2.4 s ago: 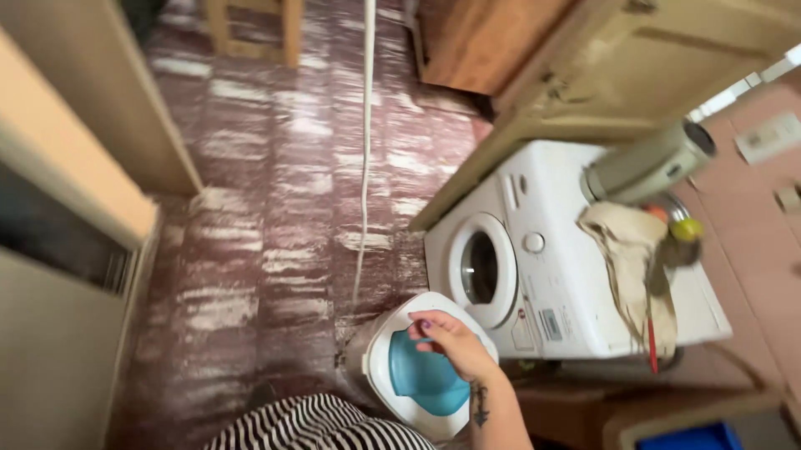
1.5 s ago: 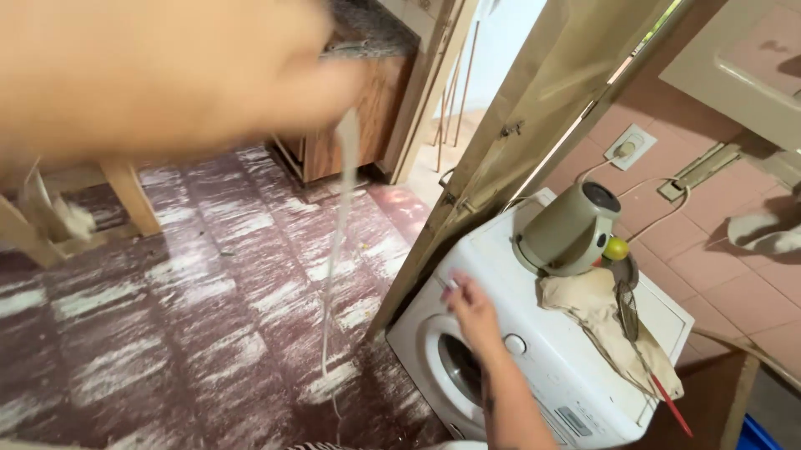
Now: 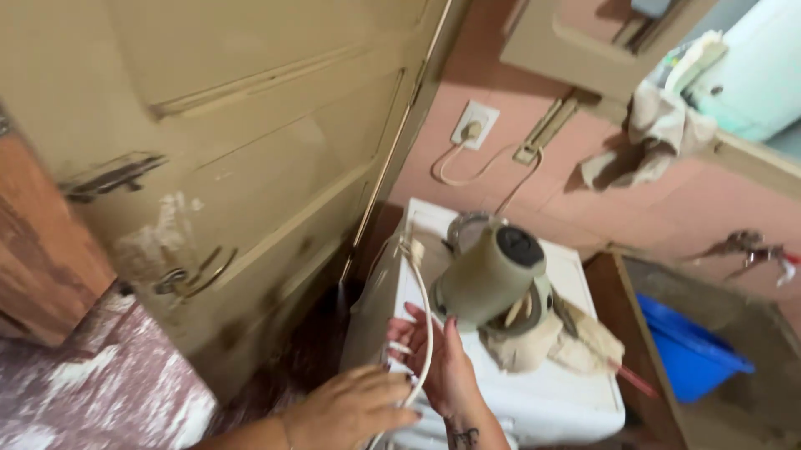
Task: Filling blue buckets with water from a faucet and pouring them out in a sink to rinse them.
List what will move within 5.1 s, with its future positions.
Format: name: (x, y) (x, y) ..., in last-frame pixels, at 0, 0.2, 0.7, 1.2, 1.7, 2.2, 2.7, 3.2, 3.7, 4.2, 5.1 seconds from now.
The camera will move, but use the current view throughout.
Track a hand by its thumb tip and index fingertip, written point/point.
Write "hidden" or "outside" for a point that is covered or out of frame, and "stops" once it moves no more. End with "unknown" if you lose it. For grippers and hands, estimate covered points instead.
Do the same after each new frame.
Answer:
white power cord with plug: (428, 323) (427, 278) (380, 178) (363, 166) (410, 134) (477, 144) (475, 132) (477, 136) (476, 130) outside outside
beige plug with cord: (472, 130) (472, 130) (472, 130) (478, 126) (432, 185) hidden hidden hidden hidden hidden hidden
left hand: (390, 438)/(417, 416) (360, 349)/(381, 333) (395, 194)/(388, 198) (360, 170)/(369, 173) (414, 140)/(407, 139) (472, 148)/(471, 145) (472, 140)/(471, 141) (463, 155)/(457, 155) (353, 201)/(356, 202) (373, 207)/(379, 209) outside
right hand: (453, 317)/(405, 308) (412, 293)/(409, 298) (407, 209)/(416, 204) (469, 123)/(483, 134) (423, 187)/(443, 185) (446, 188)/(460, 191) (472, 130)/(472, 139) (475, 139)/(478, 148) (475, 131)/(476, 140) (474, 155)/(474, 157) outside

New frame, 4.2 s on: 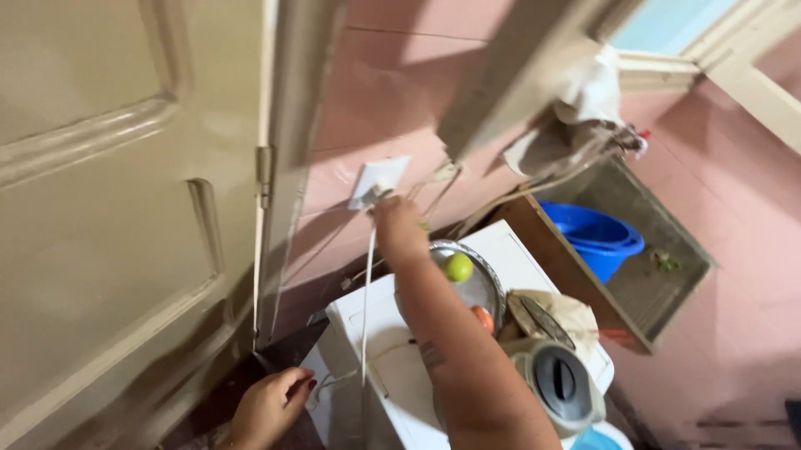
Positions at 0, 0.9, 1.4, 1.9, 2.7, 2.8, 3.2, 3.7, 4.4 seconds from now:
left hand: (307, 387)/(311, 374) outside outside outside outside outside outside outside outside
right hand: (386, 215)/(384, 213) outside outside outside outside outside (579, 434)/(564, 410) outside outside

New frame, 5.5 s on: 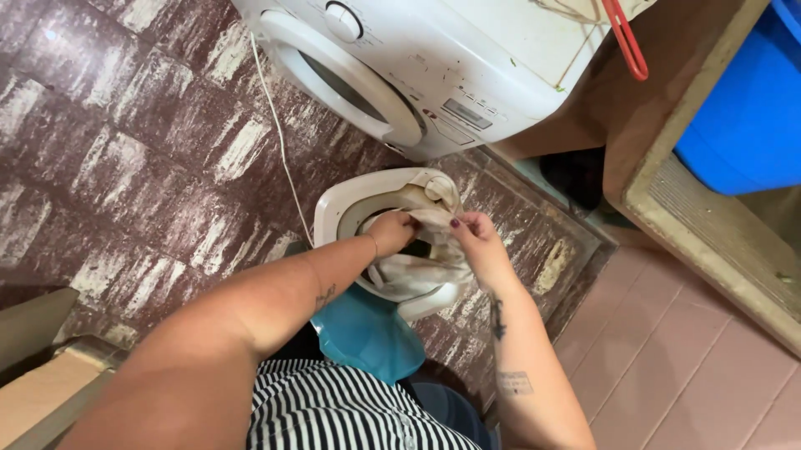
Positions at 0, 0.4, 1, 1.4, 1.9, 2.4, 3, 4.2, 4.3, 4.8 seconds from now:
wet beige cloth: (423, 256) (426, 263) (423, 256) (420, 258) (403, 259) (396, 266) (397, 241) (390, 241) (387, 237) hidden
left hand: (414, 231)/(417, 228) (439, 255)/(429, 255) (400, 263)/(402, 261) (396, 252)/(416, 213) (401, 239)/(407, 237) (380, 233)/(394, 239) (381, 285)/(405, 228) (291, 247)/(299, 236) (289, 276)/(310, 249) (367, 230)/(341, 218)
right hand: (450, 228)/(451, 222) (465, 256)/(470, 229) (459, 255)/(465, 226) (456, 282)/(456, 238) (412, 328)/(411, 288) (428, 316)/(443, 321) (403, 248)/(407, 246) (372, 246)/(370, 221) (375, 246)/(378, 249) (486, 293)/(486, 281)

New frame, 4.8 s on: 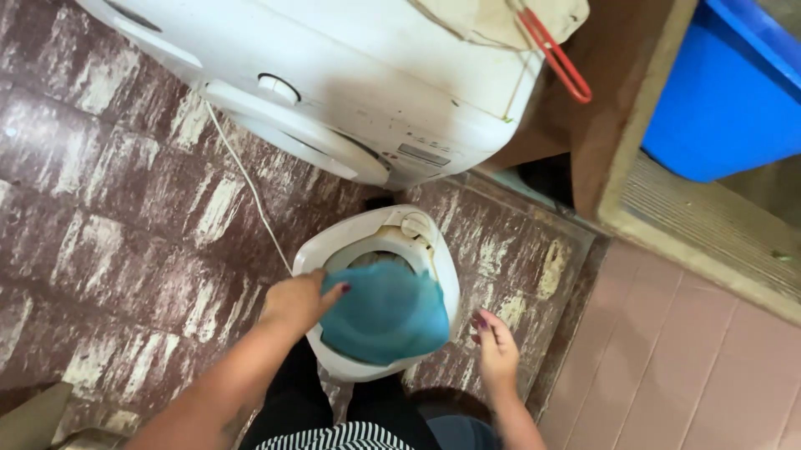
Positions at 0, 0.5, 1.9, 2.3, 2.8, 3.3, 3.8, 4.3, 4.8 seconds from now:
white spin dryer with blue lid: (378, 294) (374, 287) (384, 288) (382, 292) (357, 294) (349, 292) (356, 290) (358, 290) (364, 288)
left hand: (347, 284)/(320, 273) (401, 332)/(415, 283) (381, 275)/(371, 242) (320, 240)/(317, 235) (315, 232)/(306, 244) (305, 232)/(296, 242) (306, 231)/(295, 246) (319, 233)/(309, 245) (314, 233)/(306, 240)
right hand: (483, 327)/(481, 313) (416, 234)/(433, 225) (457, 246)/(458, 248) (467, 284)/(463, 291) (464, 286)/(454, 289) (464, 284)/(453, 280) (468, 281)/(457, 281) (465, 284)/(454, 289) (466, 277)/(454, 283)

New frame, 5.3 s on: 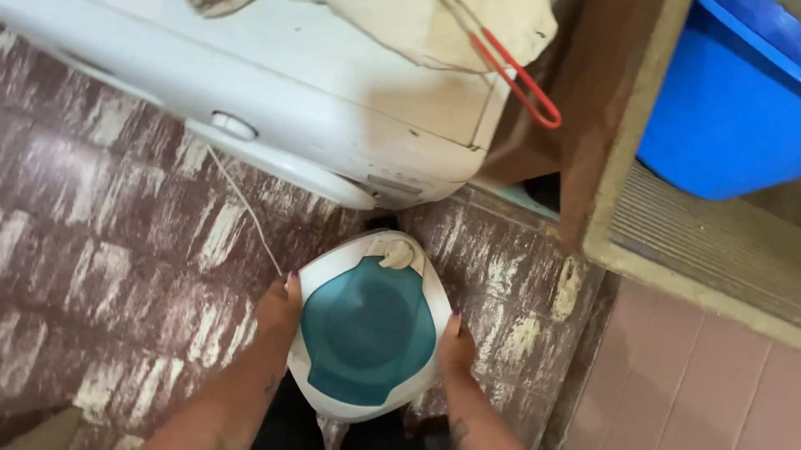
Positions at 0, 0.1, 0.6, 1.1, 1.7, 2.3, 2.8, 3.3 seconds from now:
left hand: (293, 275)/(290, 293) (291, 274)/(283, 277) (292, 274)/(289, 274) (292, 271)/(290, 274) (290, 274)/(288, 277) (285, 267)/(279, 280) (275, 267)/(260, 283) (287, 266)/(264, 263)

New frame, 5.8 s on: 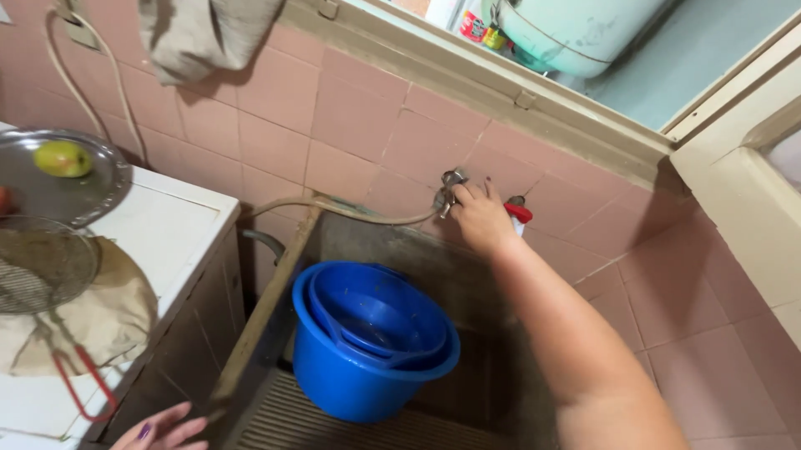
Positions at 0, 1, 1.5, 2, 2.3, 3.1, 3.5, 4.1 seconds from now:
blue bucket with two handles: (378, 318) (391, 307) (431, 289) (455, 315) (416, 285) (410, 279) (418, 283) (424, 290)
right hand: (456, 215)/(456, 215) (455, 251)/(451, 255) (513, 355)/(509, 344) (542, 385)/(531, 377) (542, 408)/(525, 402) (531, 410)/(524, 407) (523, 407)/(514, 406) (500, 282)/(500, 274)

